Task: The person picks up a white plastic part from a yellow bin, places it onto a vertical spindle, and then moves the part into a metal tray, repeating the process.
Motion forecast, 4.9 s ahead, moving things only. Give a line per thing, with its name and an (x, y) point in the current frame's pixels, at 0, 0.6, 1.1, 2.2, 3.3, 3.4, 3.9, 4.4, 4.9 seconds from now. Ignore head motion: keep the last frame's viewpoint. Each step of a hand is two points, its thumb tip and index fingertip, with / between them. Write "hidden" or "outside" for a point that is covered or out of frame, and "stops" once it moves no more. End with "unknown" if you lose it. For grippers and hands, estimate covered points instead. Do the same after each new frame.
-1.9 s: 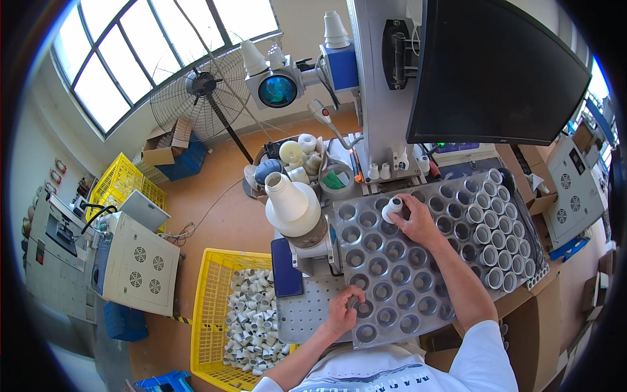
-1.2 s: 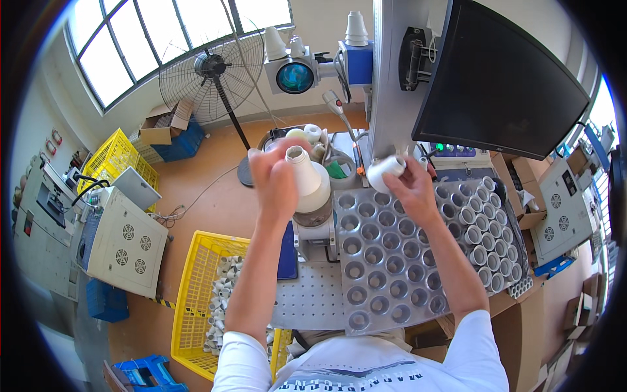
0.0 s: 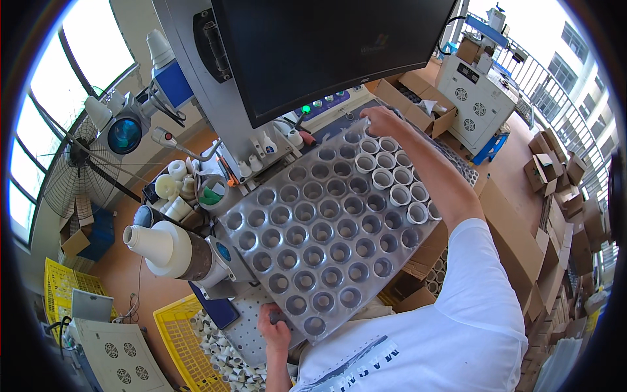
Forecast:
white conical plastic part: hidden (331, 142) (292, 211) (307, 182) (155, 237) stops
white conical plastic part: hidden (324, 158) (287, 234) (287, 234) (286, 228) (267, 213) (267, 209) stops
left hand: (277, 320)/(278, 311) (276, 323)/(278, 312) (276, 322)/(277, 310) (128, 300)/(130, 285) (200, 352)/(197, 343) (234, 332)/(235, 319) (286, 304)/(280, 292) stops
right hand: (371, 128)/(362, 116) (339, 152)/(334, 145) (323, 217)/(306, 208) (308, 193)/(306, 174) (294, 240)/(290, 221) (272, 230)/(269, 211) (265, 222)/(263, 202) stops

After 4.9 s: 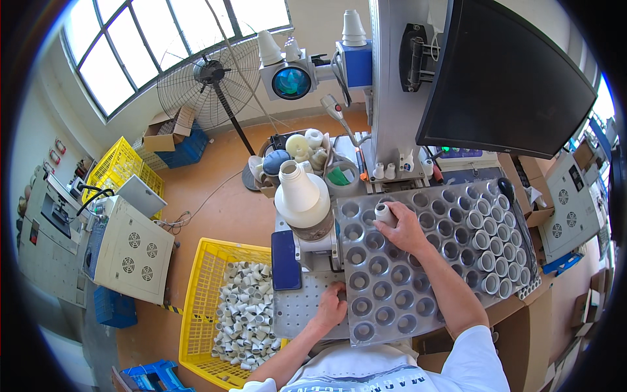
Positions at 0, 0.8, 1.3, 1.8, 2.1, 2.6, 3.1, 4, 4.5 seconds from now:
white conical plastic part: (297, 184) (297, 184) (212, 244) hidden hidden hidden hidden hidden hidden
white conical plastic part: (386, 215) (393, 193) (316, 180) (296, 183) stops
white conical plastic part: hidden hidden hidden hidden hidden (420, 222) (398, 266) (412, 216) (413, 216)
white conical plastic part: hidden hidden hidden hidden hidden (423, 209) (380, 234) stops
left hand: (338, 301)/(345, 288) (250, 190)/(263, 171) (197, 243)/(205, 241) (250, 302)/(255, 294) (324, 303)/(331, 296) stops
right hand: (377, 224)/(384, 205) (387, 198)/(392, 185) (303, 200)/(314, 172) (467, 225)/(473, 201) (473, 227)/(472, 205) (427, 235)/(431, 212) (405, 273)/(403, 254) (408, 222)/(417, 207) (408, 222)/(417, 208)

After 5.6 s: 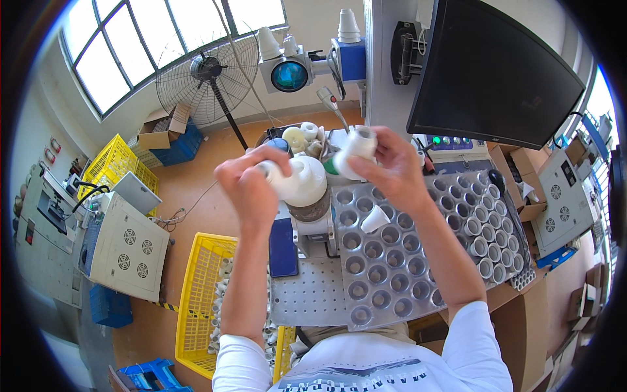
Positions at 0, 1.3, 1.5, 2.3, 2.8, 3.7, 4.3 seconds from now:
white conical plastic part: (357, 151) (292, 172) (292, 172) (292, 172) (292, 172) (231, 200) hidden
white conical plastic part: (375, 220) (383, 198) (383, 198) (384, 198) (383, 198) (300, 151) (296, 163)
left hand: (264, 168)/(286, 174) (345, 294)/(354, 271) (344, 294)/(353, 272) (339, 292)/(352, 272) (318, 278)/(322, 263) (206, 203)/(226, 195) (205, 266)/(210, 259)
right hand: (350, 161)/(352, 136) (376, 206)/(385, 192) (376, 206)/(384, 192) (377, 207)/(385, 194) (377, 205)/(385, 192) (293, 171)/(301, 147) (490, 195)/(496, 181)

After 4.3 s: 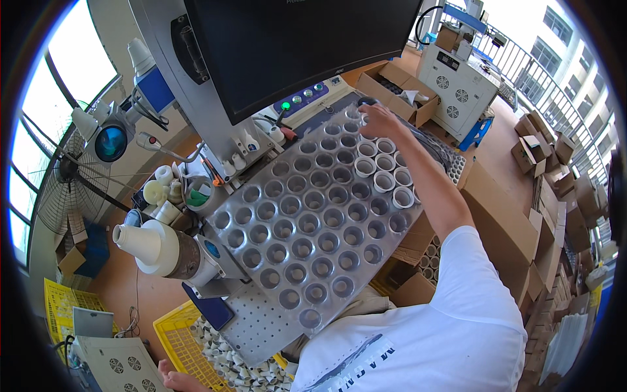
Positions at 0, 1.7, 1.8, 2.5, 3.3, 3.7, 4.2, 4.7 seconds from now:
white conical plastic part: (137, 240) (137, 240) (137, 240) (137, 240) (121, 299) (177, 380) hidden hidden
white conical plastic part: hidden (289, 234) (290, 231) (321, 210) (133, 227) (139, 242) stops
white conical plastic part: hidden (261, 244) (262, 243) (265, 247) (265, 247) (265, 241) (250, 198) (256, 202)
left hand: (171, 362)/(169, 353) (198, 352)/(195, 340) (196, 351)/(192, 339) (151, 324)/(146, 309) (110, 315)/(116, 299) (160, 380)/(157, 372) (175, 332)/(171, 320) (162, 327)/(159, 314)
right hand: (361, 126)/(361, 109) (291, 233)/(273, 219) (294, 229)/(277, 215) (328, 218)/(319, 201) (140, 246)/(134, 215) (264, 249)/(246, 229) (253, 213)/(250, 193) (255, 214)/(253, 193)

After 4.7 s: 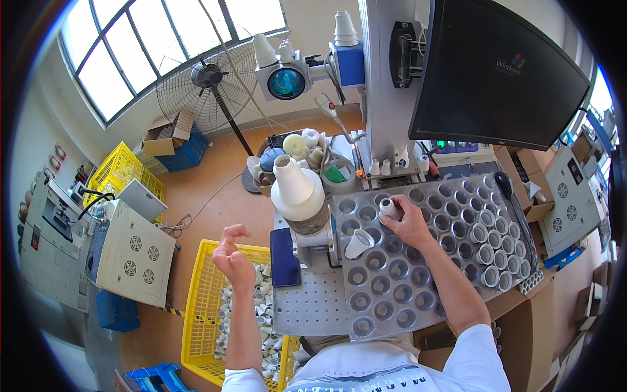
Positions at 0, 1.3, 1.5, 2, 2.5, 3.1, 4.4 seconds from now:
white conical plastic part: (292, 178) (292, 178) (292, 178) (200, 251) hidden hidden hidden
white conical plastic part: (389, 210) (390, 211) (398, 194) (299, 173) (291, 180) stops
white conical plastic part: (359, 244) (359, 244) (359, 244) (359, 244) (363, 242) (387, 206) (386, 206)
left hand: (240, 251)/(245, 240) (234, 198)/(244, 181) (259, 169)/(271, 154) (186, 251)/(192, 245) (247, 282)/(258, 277) (341, 308)/(349, 289) (344, 306)/(352, 282)
right hand: (381, 218)/(389, 201) (386, 215)/(392, 203) (391, 197)/(395, 186) (293, 195)/(304, 170) (369, 248)/(361, 228) (381, 213)/(393, 200) (382, 214)/(392, 200)

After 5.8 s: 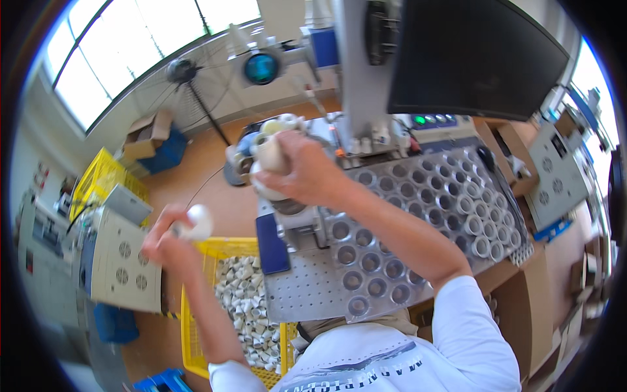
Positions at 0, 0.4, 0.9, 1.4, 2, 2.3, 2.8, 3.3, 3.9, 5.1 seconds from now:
white conical plastic part: (195, 223) (187, 300) hidden hidden hidden hidden hidden hidden hidden hidden
white conical plastic part: (271, 155) (259, 164) (259, 164) (259, 164) (259, 164) (259, 164) (259, 164) (259, 164) (259, 164) (186, 224)
white conical plastic part: hidden hidden hidden (356, 180) (366, 182) (370, 181) (371, 181) (371, 181) (375, 176) (261, 157)
left hand: (170, 229)/(185, 224) (170, 280)/(174, 276) (320, 287)/(324, 269) (329, 289)/(336, 265) (327, 289)/(336, 265) (327, 289)/(336, 265) (329, 289)/(336, 265) (307, 281)/(309, 264) (211, 184)/(219, 167) (168, 220)/(180, 222)
right hand: (258, 177)/(269, 147) (421, 174)/(429, 160) (450, 170)/(460, 159) (362, 187)/(368, 169) (371, 192)/(377, 174) (371, 191)/(381, 180) (370, 191)/(382, 182) (369, 191)/(383, 183) (374, 183)/(390, 180) (260, 173)/(287, 168)

